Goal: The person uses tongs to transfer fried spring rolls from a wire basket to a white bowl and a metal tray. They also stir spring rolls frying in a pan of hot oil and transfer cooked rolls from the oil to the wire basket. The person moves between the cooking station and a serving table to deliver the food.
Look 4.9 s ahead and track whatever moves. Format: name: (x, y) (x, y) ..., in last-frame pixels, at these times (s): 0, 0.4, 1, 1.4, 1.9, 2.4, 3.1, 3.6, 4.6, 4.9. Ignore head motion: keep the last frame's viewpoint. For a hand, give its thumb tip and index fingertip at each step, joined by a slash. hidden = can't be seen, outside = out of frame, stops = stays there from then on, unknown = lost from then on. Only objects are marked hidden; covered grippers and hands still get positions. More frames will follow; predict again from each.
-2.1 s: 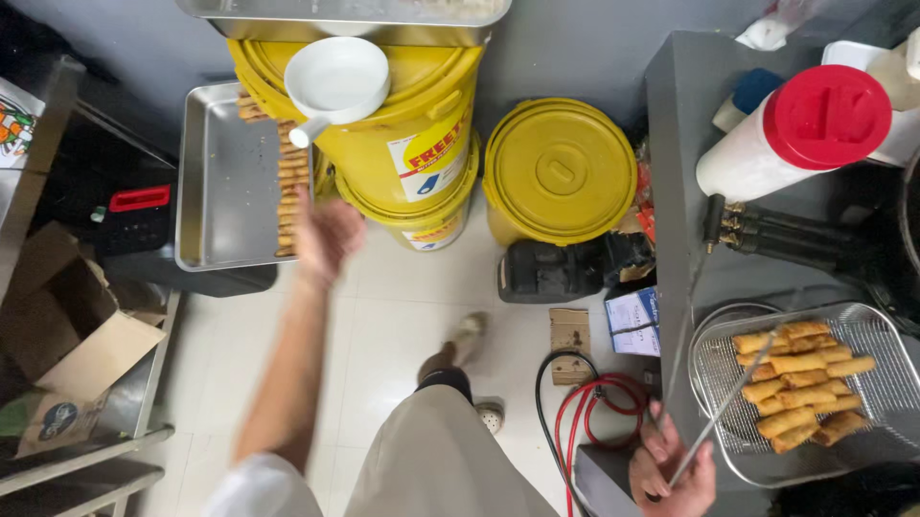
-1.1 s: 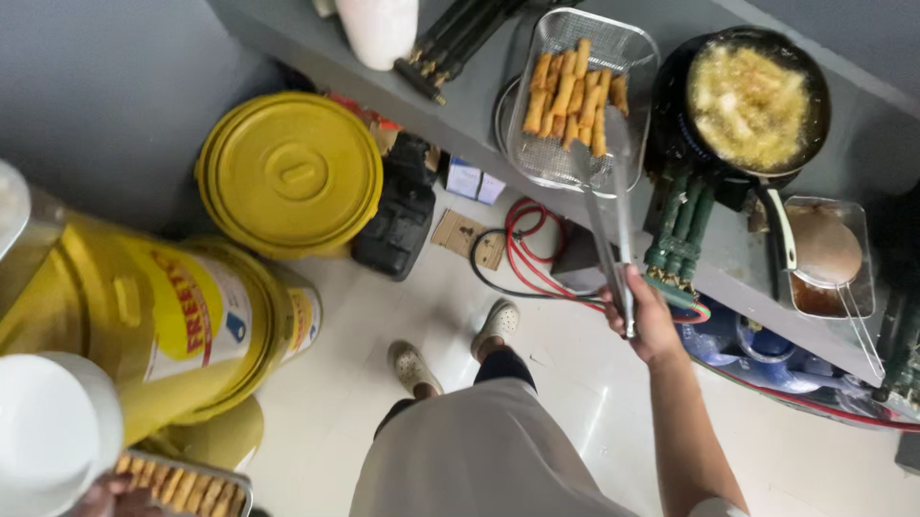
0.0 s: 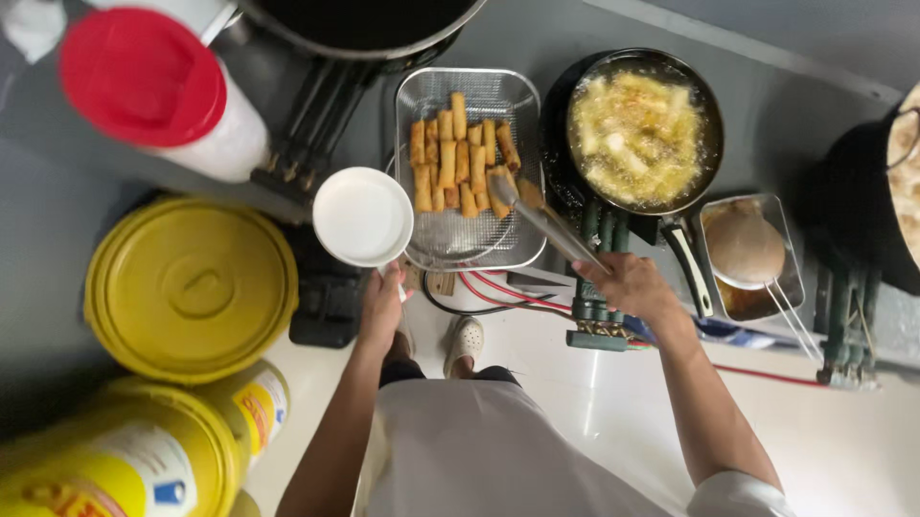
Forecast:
metal tongs: (553, 230) (537, 252) (536, 260) (537, 266) (544, 262) (502, 249) (547, 249) (549, 226) (517, 222) (533, 228)
white bowl with handle: (362, 217) (359, 203) (369, 222) (383, 249) (407, 231) (420, 225) (384, 224) (362, 242) (360, 241) (367, 229)
pair of fried spring rolls: (486, 198) (478, 204) (478, 216) (471, 224) (467, 225) (404, 224) (387, 224) (356, 239) (350, 242) (360, 227)
left hand: (392, 262)/(396, 257) (390, 252)/(393, 246) (392, 270)/(393, 264) (405, 295)/(408, 291) (404, 285)/(402, 298) (414, 282)/(406, 296) (389, 283)/(389, 297) (374, 301)/(375, 317) (375, 299)/(376, 322) (380, 288)/(377, 307)
right hand: (577, 264)/(588, 268) (576, 289)/(575, 303) (576, 292)/(573, 294) (572, 292)/(571, 304) (594, 298)/(587, 309) (554, 274)/(571, 294) (584, 277)/(594, 306) (585, 253)/(585, 267) (553, 249)/(549, 259) (572, 263)/(569, 273)

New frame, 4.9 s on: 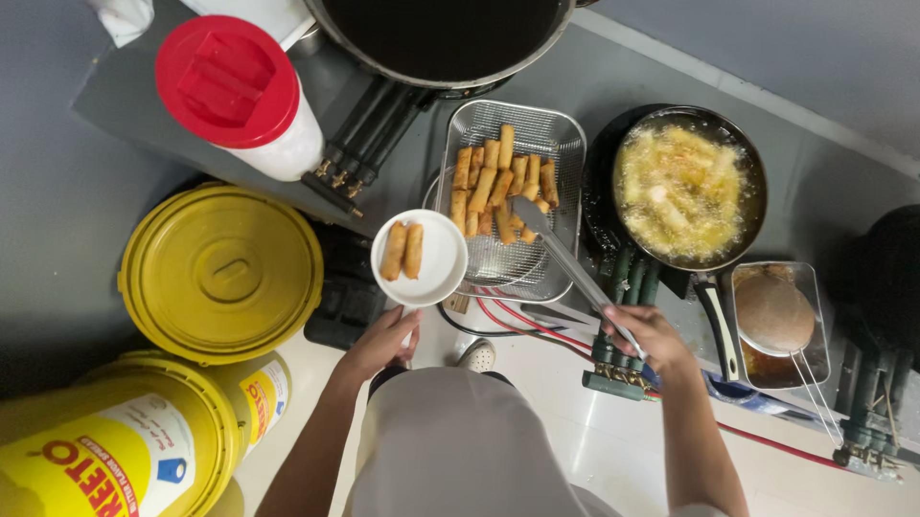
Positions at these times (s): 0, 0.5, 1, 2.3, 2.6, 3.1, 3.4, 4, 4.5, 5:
metal tongs: (572, 269) (545, 300) (543, 289) (538, 334) (555, 331) (570, 256) (561, 244) (573, 266) (554, 241) (560, 239)
white bowl with handle: (418, 258) (452, 247) (449, 249) (445, 256) (449, 267) (413, 288) (405, 289) (413, 278) (420, 272) (411, 275)
pair of fried spring rolls: (404, 250) (440, 240) (432, 244) (428, 255) (432, 263) (396, 286) (389, 288) (397, 278) (404, 270) (395, 273)
pair of fried spring rolls: (517, 220) (477, 245) (466, 240) (460, 246) (468, 260) (431, 280) (423, 280) (431, 270) (439, 263) (429, 266)
left hand: (418, 312)/(413, 330) (453, 301)/(452, 313) (453, 301)/(452, 314) (449, 307)/(446, 323) (443, 321)/(444, 335) (414, 341)/(414, 357) (409, 342)/(411, 354) (420, 331)/(419, 345) (423, 323)/(422, 338) (416, 326)/(418, 339)
right hand: (609, 309)/(603, 318) (586, 340)/(584, 342) (579, 344)/(590, 331) (571, 395)/(583, 370) (602, 398)/(621, 361) (601, 290)/(597, 307) (595, 279)/(589, 286) (606, 293)/(608, 309) (591, 271)/(585, 278) (595, 266)/(594, 278)

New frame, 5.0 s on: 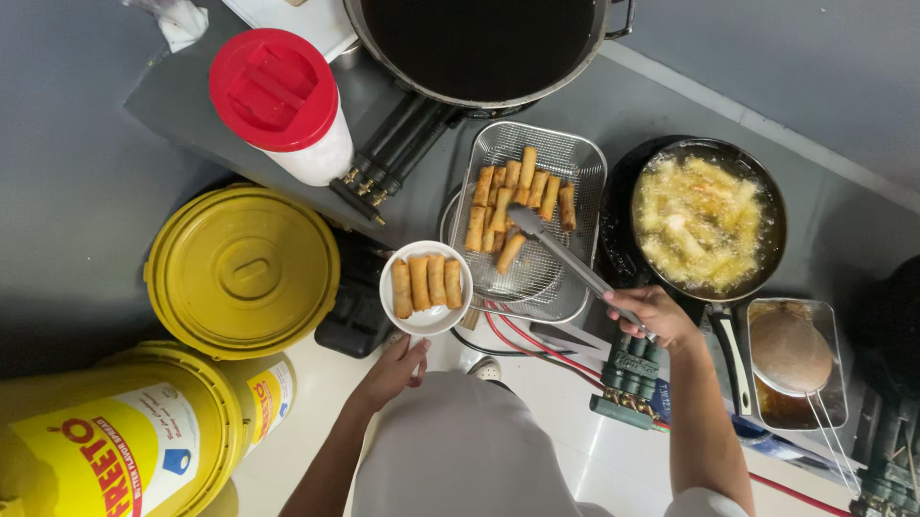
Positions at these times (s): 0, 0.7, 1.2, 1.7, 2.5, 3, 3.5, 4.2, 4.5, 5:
metal tongs: (575, 266) (563, 258) (546, 303) (553, 305) (586, 307) (566, 307) (583, 322) (584, 335) (611, 375) outside
white bowl with handle: (425, 289) (439, 273) (470, 257) (478, 262) (464, 266) (447, 266) (465, 267) (479, 278) (497, 302) (580, 392)
pair of fried spring rolls: (410, 286) (423, 271) (452, 255) (454, 266) hidden hidden hidden hidden hidden hidden
pair of fried spring rolls: (444, 281) (457, 269) (486, 267) (494, 274) hidden hidden hidden hidden hidden hidden
bunch of fried spring rolls: (496, 217) (492, 222) (477, 242) (475, 254) (467, 265) (451, 265) (469, 266) (482, 274) (498, 298) (575, 384)
left hand: (426, 340)/(427, 353) (436, 326)/(436, 337) (465, 309)/(466, 318) (472, 314)/(467, 326) (463, 319)/(462, 330) (446, 319)/(443, 332) (459, 319)/(456, 331) (473, 331)/(470, 345) (483, 356)/(478, 369) (529, 421)/(510, 426)
right hand: (608, 295)/(606, 307) (592, 290)/(591, 301) (597, 346)/(589, 341) (601, 353)/(598, 342) (627, 369)/(623, 364) (594, 346)/(592, 353) (624, 369)/(617, 359) (632, 400)/(622, 385) (631, 440)/(617, 428) outside

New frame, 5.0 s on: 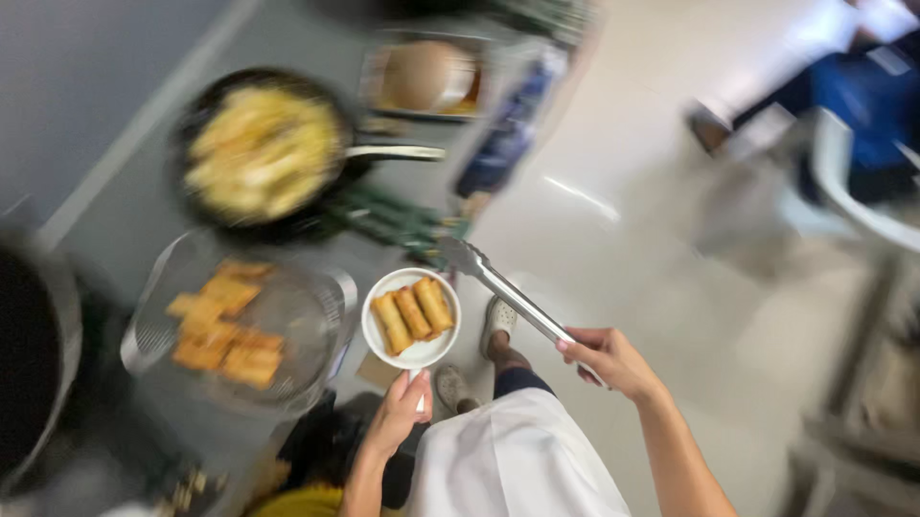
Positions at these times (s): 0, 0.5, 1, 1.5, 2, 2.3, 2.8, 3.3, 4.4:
metal tongs: (520, 304) (852, 363) outside outside outside outside outside outside outside
white bowl with handle: (411, 317) (743, 320) outside outside outside outside outside outside outside
bunch of fried spring rolls: (411, 314) (749, 317) outside outside outside outside outside outside outside
left hand: (425, 375)/(428, 393) (673, 365)/(661, 380) outside outside outside outside outside outside outside
right hand: (561, 345)/(555, 344) (851, 413)/(825, 415) outside outside outside outside outside outside outside

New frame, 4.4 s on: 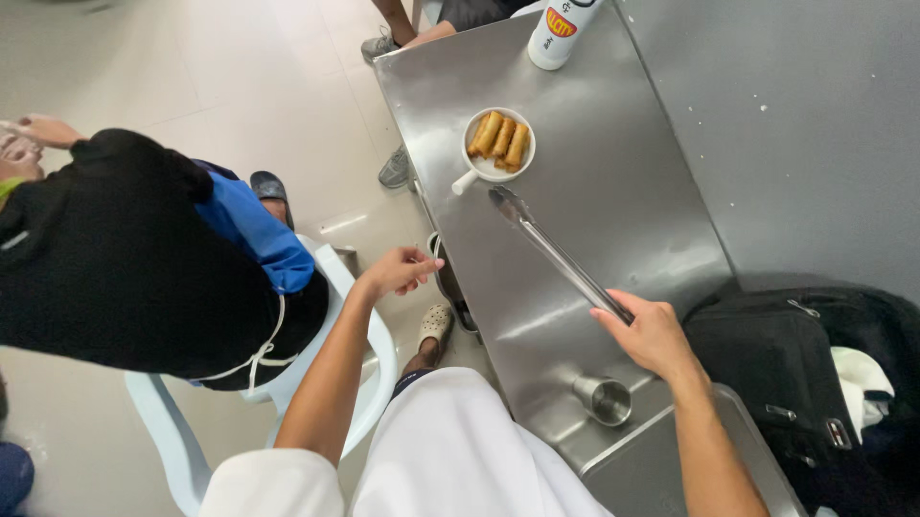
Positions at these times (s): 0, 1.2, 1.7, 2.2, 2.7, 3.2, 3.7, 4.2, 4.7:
metal tongs: (561, 258) outside outside outside outside outside outside outside (262, 510)
dark fried spring roll: hidden hidden hidden outside outside outside outside outside (132, 499)
left hand: (441, 263)/(428, 268) outside outside outside outside outside outside outside outside
right hand: (596, 311)/(605, 291) outside outside outside outside outside outside outside outside

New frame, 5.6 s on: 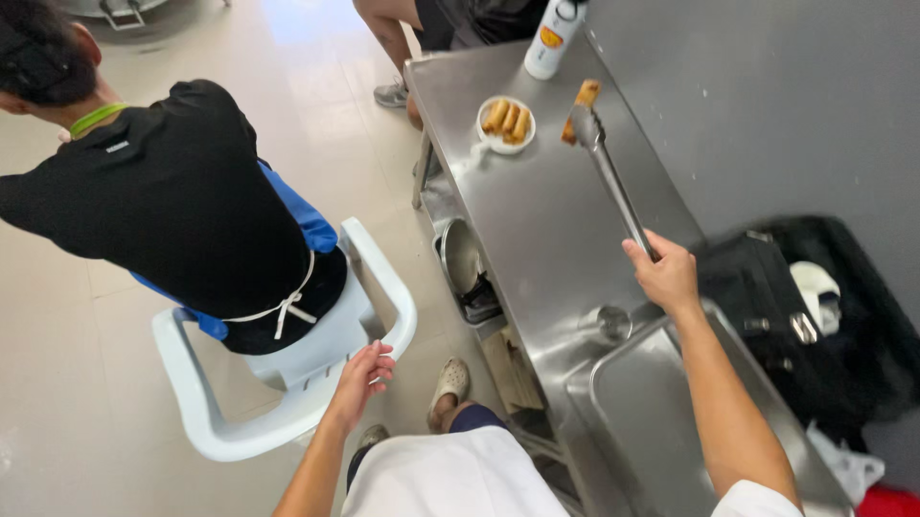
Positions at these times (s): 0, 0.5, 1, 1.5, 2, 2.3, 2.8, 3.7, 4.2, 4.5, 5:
metal tongs: (614, 187) (570, 101) (557, 93) (570, 82) (562, 81) (558, 69) (490, 82) (281, 509) outside outside outside
dark fried spring roll: (579, 112) (521, 64) (520, 60) (500, 42) (500, 42) (500, 42) (500, 42) hidden hidden hidden hidden
left hand: (375, 339)/(390, 343) (416, 253)/(432, 261) (414, 205)/(426, 212) (420, 205)/(432, 213) (416, 201)/(428, 209) (421, 198)/(432, 207) (428, 225)/(429, 234) (403, 496)/(362, 481) outside outside outside
right hand: (627, 234)/(632, 230) (604, 127)/(612, 120) (596, 94)/(597, 90) (606, 91)/(611, 77) (598, 89)/(602, 78) (597, 80)/(602, 66) (529, 116)/(536, 101) (340, 466)/(347, 466) outside outside outside

